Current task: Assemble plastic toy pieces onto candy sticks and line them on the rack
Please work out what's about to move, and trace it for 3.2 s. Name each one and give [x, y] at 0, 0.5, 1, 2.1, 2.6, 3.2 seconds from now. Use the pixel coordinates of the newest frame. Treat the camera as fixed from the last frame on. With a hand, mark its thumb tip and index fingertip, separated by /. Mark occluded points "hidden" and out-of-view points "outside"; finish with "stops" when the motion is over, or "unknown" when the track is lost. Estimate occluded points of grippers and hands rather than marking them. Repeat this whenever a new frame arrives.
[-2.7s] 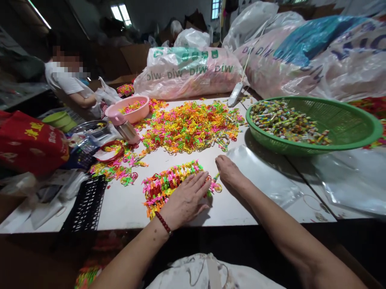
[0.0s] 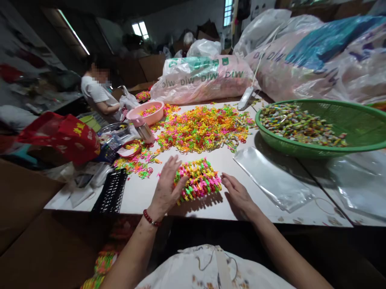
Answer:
clear plastic packaging bag: [273, 178] [273, 178] [273, 178] [273, 178] [273, 178] [266, 167]
right hand: [225, 180]/[220, 174] [207, 164]/[206, 161] [209, 156]/[209, 153] [225, 179]/[229, 163] [267, 175]/[275, 174] [281, 160]/[284, 165]

